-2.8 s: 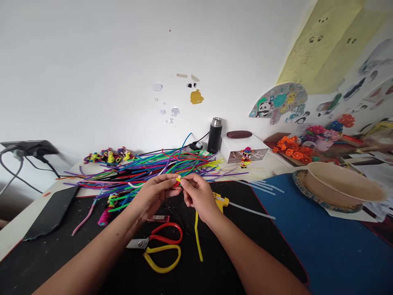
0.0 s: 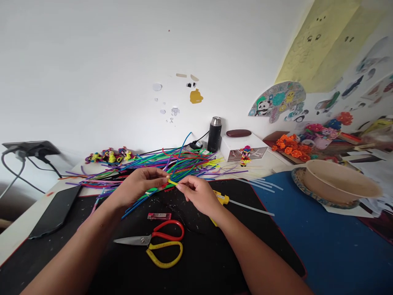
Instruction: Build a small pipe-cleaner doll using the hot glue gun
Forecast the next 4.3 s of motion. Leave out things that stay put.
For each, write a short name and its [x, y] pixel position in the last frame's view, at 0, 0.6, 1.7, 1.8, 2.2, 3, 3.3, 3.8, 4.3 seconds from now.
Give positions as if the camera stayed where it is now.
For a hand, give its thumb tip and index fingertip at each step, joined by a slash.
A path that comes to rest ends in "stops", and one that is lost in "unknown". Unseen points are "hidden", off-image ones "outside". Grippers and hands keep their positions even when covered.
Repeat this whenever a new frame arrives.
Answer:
scissors with red and yellow handles: [155, 241] [155, 241] [154, 240] [153, 240] [146, 257] [167, 233] [170, 224] [171, 217] [177, 209]
long yellow pipe cleaner: [176, 184] [166, 187] [134, 178] [141, 175] [144, 175] [157, 169] [161, 168] [168, 185] [178, 186]
small red and yellow pipe-cleaner doll piece: [168, 179] [133, 179] [111, 153] [111, 152] [115, 152] [126, 154] [132, 159] [146, 164] [159, 168]
left hand: [171, 181]/[169, 180] [136, 182]/[138, 179] [108, 152]/[118, 152] [108, 152]/[118, 151] [112, 154]/[121, 151] [127, 158]/[132, 152] [135, 164]/[137, 157] [150, 170]/[151, 163] [160, 174]/[162, 168]
right hand: [177, 185]/[178, 189] [180, 191]/[179, 197] [164, 247]/[162, 235] [163, 247]/[161, 237] [156, 281]/[148, 255] [155, 245]/[161, 229] [161, 226]/[163, 217] [157, 223]/[161, 207] [159, 211]/[169, 195]

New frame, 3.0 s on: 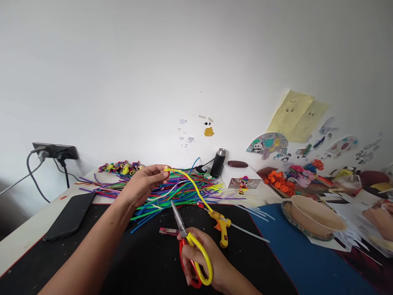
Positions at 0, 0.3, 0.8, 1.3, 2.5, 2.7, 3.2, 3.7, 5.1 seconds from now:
scissors with red and yellow handles: [187, 242] [192, 232] [192, 227] [193, 222] [193, 219] [194, 219] [194, 218] [193, 219] [163, 256]
long yellow pipe cleaner: [194, 184] [196, 184] [197, 197] [199, 199] [204, 204] [204, 203] [206, 203] [207, 215] [180, 212]
small red and yellow pipe-cleaner doll piece: [166, 170] [172, 175] [181, 180] [188, 184] [192, 188] [192, 188] [192, 188] [191, 189] [186, 182]
left hand: [170, 174]/[168, 169] [176, 179]/[173, 174] [186, 185]/[182, 179] [191, 188]/[187, 185] [195, 191]/[191, 193] [195, 191]/[191, 194] [195, 192]/[191, 193] [195, 193]/[191, 195] [188, 185]/[186, 183]
right hand: [183, 247]/[179, 240] [190, 230]/[183, 227] [188, 226]/[181, 219] [182, 221]/[186, 209] [184, 219]/[190, 215] [185, 218]/[190, 216] [186, 216]/[189, 212] [188, 218]/[188, 215] [160, 264]/[167, 257]

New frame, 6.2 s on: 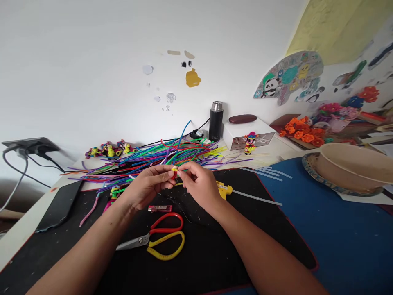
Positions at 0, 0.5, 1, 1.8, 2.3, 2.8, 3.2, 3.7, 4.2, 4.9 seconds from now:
left hand: [177, 175]/[176, 170] [177, 177]/[176, 173] [177, 178]/[176, 176] [180, 180]/[178, 179] [179, 177]/[178, 177] [180, 177]/[179, 176] [177, 172]/[175, 168] [176, 173]/[171, 170] [179, 175]/[174, 174] [173, 172]/[170, 169]
right hand: [180, 172]/[178, 171] [179, 174]/[178, 176] [178, 176]/[177, 177] [180, 180]/[180, 182] [180, 179]/[179, 180] [179, 179]/[180, 181] [179, 176]/[178, 177] [180, 169]/[180, 172] [178, 172]/[178, 177] [180, 166]/[182, 174]

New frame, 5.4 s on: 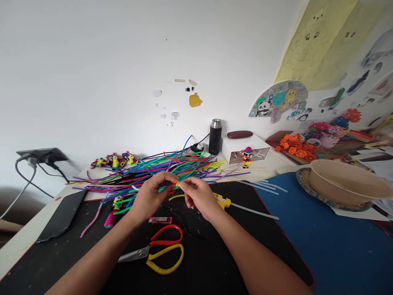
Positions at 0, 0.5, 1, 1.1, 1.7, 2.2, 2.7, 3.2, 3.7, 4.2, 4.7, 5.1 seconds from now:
left hand: [176, 185]/[177, 183] [172, 179]/[173, 184] [171, 180]/[170, 184] [171, 180]/[170, 182] [176, 185]/[176, 178] [175, 189]/[175, 188] [174, 183]/[173, 181] [176, 185]/[175, 184] [175, 185]/[174, 183] [170, 184]/[169, 181] [170, 182]/[170, 179] [172, 182]/[172, 179]

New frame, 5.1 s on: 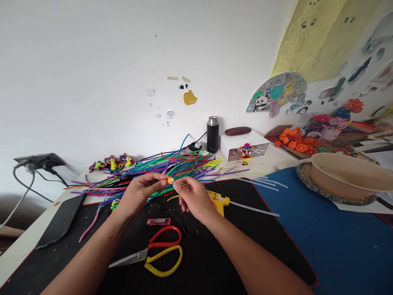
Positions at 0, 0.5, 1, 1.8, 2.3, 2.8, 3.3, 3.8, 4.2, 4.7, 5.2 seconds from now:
long yellow pipe cleaner: [174, 197] [174, 197] [174, 197] [174, 197] [174, 197] [174, 197] [174, 197] [180, 199] [175, 209] [168, 214] [199, 193]
small red and yellow pipe-cleaner doll piece: [170, 180] [173, 182] [172, 184] [171, 188] [164, 193] [165, 198] hidden hidden hidden hidden hidden
left hand: [168, 182]/[168, 180] [172, 183]/[173, 182] [170, 182]/[171, 186] [170, 188]/[171, 189] [162, 196]/[163, 196] [161, 199]/[163, 200] [169, 191]/[171, 192] [174, 197]/[174, 198] [170, 192]/[172, 196] [169, 188]/[172, 191] [193, 188]/[196, 189]
right hand: [173, 182]/[175, 187] [173, 182]/[175, 186] [172, 185]/[175, 188] [172, 189]/[173, 193] [172, 187]/[174, 193] [174, 186]/[176, 191] [181, 176]/[182, 181] [178, 178]/[179, 183] [184, 173]/[185, 177] [171, 191]/[174, 198] [199, 159]/[198, 171]

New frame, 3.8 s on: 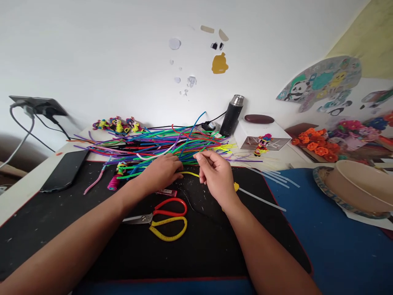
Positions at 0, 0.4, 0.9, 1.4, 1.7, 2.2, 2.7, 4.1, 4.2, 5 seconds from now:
long yellow pipe cleaner: [196, 175] [197, 185] [202, 189] [248, 174] [260, 174] [250, 176] [226, 176] [239, 187] [240, 186] [225, 187]
small red pipe-cleaner doll piece: hidden [201, 167] hidden hidden hidden [193, 150] [184, 150] [194, 158] [193, 162] [188, 176]
left hand: [182, 173]/[181, 173] [182, 166]/[182, 170] [185, 162]/[185, 165] [203, 168]/[205, 169] [205, 167]/[206, 171] [195, 148]/[191, 153] [186, 148]/[184, 151] [195, 161]/[193, 158] [193, 165]/[193, 165] [192, 155]/[194, 154]
right hand: [197, 154]/[195, 159] [203, 150]/[201, 155] [185, 165]/[186, 174] [226, 138]/[218, 151] [226, 137]/[217, 150] [218, 141]/[209, 155] [205, 148]/[198, 160] [204, 148]/[200, 159] [207, 147]/[200, 157] [202, 150]/[191, 163]

